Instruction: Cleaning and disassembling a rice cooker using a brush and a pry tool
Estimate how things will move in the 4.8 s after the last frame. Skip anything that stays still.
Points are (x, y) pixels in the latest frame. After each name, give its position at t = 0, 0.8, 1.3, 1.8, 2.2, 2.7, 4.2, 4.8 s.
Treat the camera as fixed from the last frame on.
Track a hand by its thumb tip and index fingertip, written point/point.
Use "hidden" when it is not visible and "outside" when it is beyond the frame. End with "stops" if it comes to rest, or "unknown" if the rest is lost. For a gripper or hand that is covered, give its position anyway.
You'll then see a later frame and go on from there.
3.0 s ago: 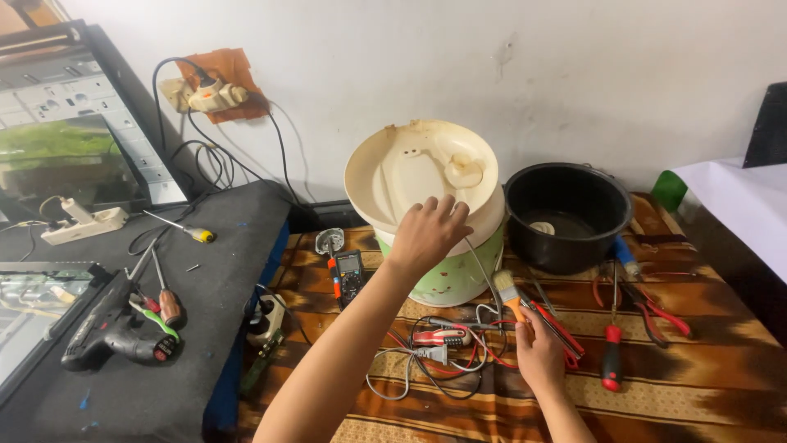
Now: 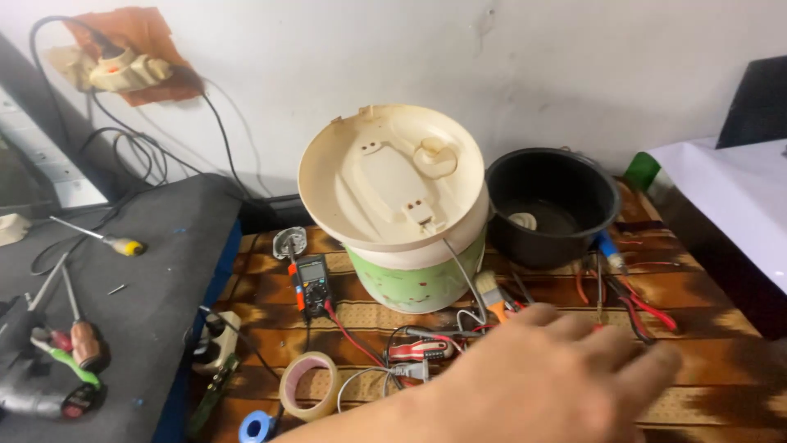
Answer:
cream rice cooker lid: (391, 176) (393, 174) (392, 170) (389, 171) (391, 174) (377, 167) (379, 175) (374, 177)
red utility knife: (555, 363) (555, 363) (555, 363) (555, 363) (509, 324) (539, 299) (416, 179) (418, 234)
left hand: (512, 318)/(567, 299) (350, 213)/(320, 207) (351, 203)/(314, 209) (338, 202)/(312, 207) (369, 225)/(319, 211) (332, 174)/(284, 173) (353, 191)/(298, 193) (336, 162)/(272, 128)
right hand: (517, 326)/(519, 310) (500, 324)/(509, 313) (491, 324)/(502, 308) (495, 320)/(503, 307) (502, 309)/(515, 286) (527, 277)/(514, 255) (425, 157)/(420, 144) (411, 182)/(413, 160)

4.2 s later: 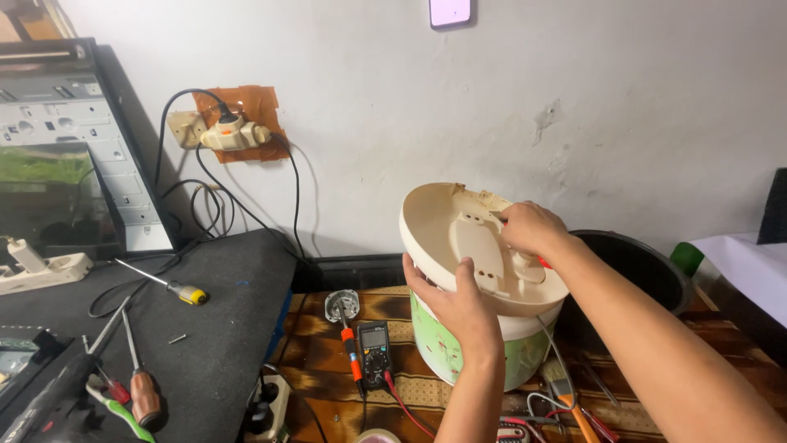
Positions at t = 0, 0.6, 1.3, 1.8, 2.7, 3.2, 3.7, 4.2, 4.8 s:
cream rice cooker lid: (480, 246) (524, 251) (560, 217) (531, 210) (489, 195) (495, 196) (477, 194) stops
red utility knife: (535, 252) (553, 293) (578, 313) (563, 304) (537, 286) (572, 285) (589, 275) (581, 277) (563, 279)
left hand: (469, 259)/(404, 257) (520, 231)/(435, 198) (577, 189)/(492, 140) (556, 294)/(476, 241) (444, 259)/(432, 238) (444, 260)/(432, 236) (433, 259)/(421, 238) stops
right hand: (509, 233)/(498, 221) (510, 254)/(506, 235) (525, 280)/(508, 254) (512, 282)/(502, 245) (513, 276)/(496, 270) (512, 280)/(493, 269) (520, 278)/(498, 269) (512, 275)/(493, 261) (525, 276)/(504, 262)

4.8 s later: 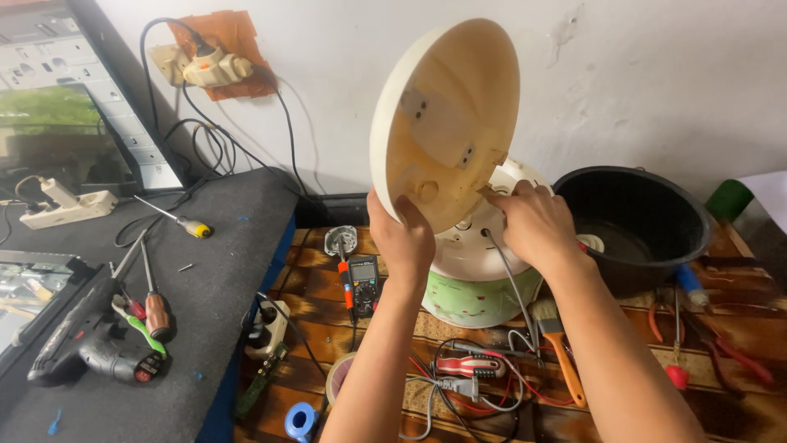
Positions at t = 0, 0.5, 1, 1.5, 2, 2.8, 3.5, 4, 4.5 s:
red utility knife: (535, 219) (537, 220) (539, 221) (531, 220) (536, 226) (556, 207) (557, 208) (544, 209) (547, 211)
right hand: (505, 215)/(486, 200) (508, 216)/(491, 203) (510, 215)/(492, 193) (500, 212)/(480, 198) (495, 221)/(471, 200) (499, 211)/(475, 204) (501, 213)/(479, 202) (490, 210)/(468, 197) (496, 205)/(471, 193)

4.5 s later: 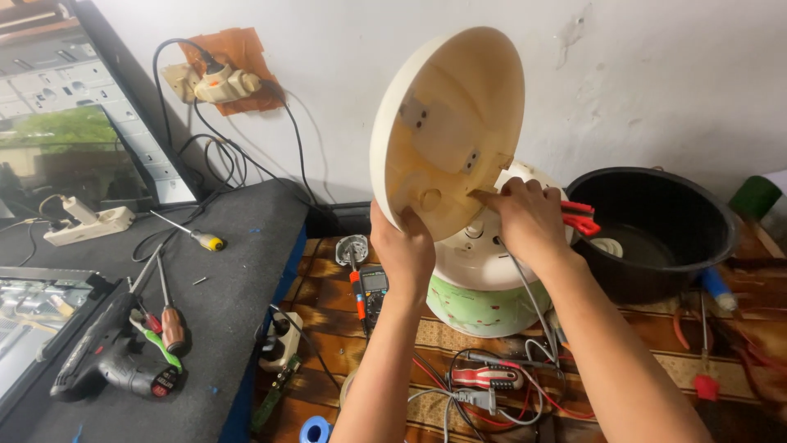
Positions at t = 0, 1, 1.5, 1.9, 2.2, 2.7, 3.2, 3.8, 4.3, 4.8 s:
cream rice cooker lid: (448, 132) (459, 135) (525, 175) (520, 160) (452, 155) (437, 137) (449, 134) (461, 131) (462, 129) (471, 134)
red utility knife: (559, 215) (559, 233) (627, 253) (657, 269) (573, 242) (535, 217) (573, 225) (526, 240) (527, 251) (526, 249)
left hand: (402, 209)/(391, 188) (404, 211)/(392, 187) (430, 226)/(430, 194) (433, 237)/(428, 196) (413, 228)/(397, 209) (406, 184)/(380, 176) (434, 187)/(393, 166) (467, 213)/(415, 155) (464, 213)/(417, 154) (470, 229)/(431, 161)
right hand: (506, 211)/(480, 199) (504, 224)/(475, 210) (586, 215)/(586, 194) (619, 223)/(623, 208) (567, 201)/(550, 197) (515, 197)/(523, 173) (520, 207)/(500, 193) (495, 208)/(487, 194) (492, 225)/(486, 203) (485, 224)/(474, 209)

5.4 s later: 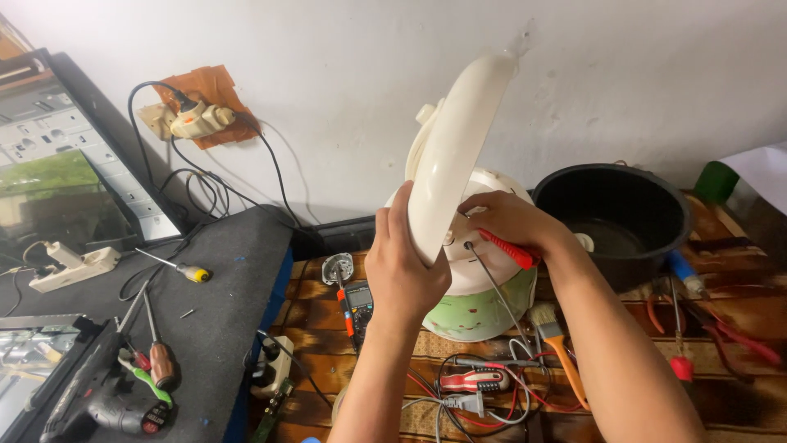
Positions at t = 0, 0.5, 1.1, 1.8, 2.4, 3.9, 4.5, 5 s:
cream rice cooker lid: (457, 154) (443, 156) (453, 157) (458, 159) (473, 163) (438, 155) (442, 158) (447, 157)
red utility knife: (498, 242) (497, 243) (503, 242) (494, 246) (486, 259) (491, 250) stops
left hand: (434, 244)/(407, 182) (429, 239)/(396, 183) (430, 250)/(405, 187) (434, 252)/(407, 191) (441, 250)/(425, 188) (420, 248)/(388, 184) (420, 250)/(391, 185) (426, 246)/(398, 187)
right hand: (465, 221)/(452, 215) (465, 222)/(453, 217) (468, 220)/(454, 216) (464, 211)/(458, 213) (468, 217)/(466, 224) (459, 215)/(450, 208) (461, 211)/(448, 209) (459, 217)/(445, 214)

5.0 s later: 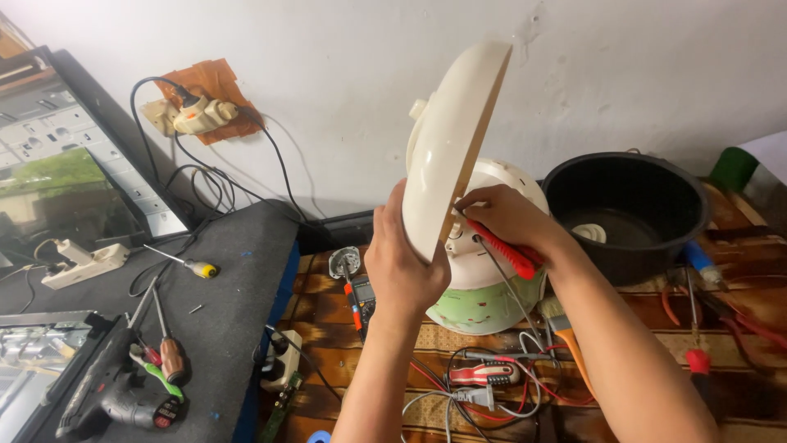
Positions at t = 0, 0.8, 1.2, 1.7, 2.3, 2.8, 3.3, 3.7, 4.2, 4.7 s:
cream rice cooker lid: (454, 148) (457, 149) (434, 148) (439, 147) (441, 148) (446, 150) (448, 149) (453, 149) (445, 149) (445, 148)
left hand: (434, 240)/(403, 179) (418, 241)/(394, 180) (387, 238)/(365, 175) (381, 236)/(365, 173) (383, 238)/(364, 176) (387, 241)/(371, 176) (389, 238)/(375, 173) (395, 239)/(378, 176) (389, 241)/(370, 177) (389, 239)/(370, 177)
right hand: (467, 209)/(453, 206) (464, 214)/(450, 216) (456, 237)/(452, 213) (459, 225)/(451, 207) (457, 233)/(447, 215) (458, 235)/(447, 216) (457, 233)/(444, 214) (456, 225)/(444, 204) stops

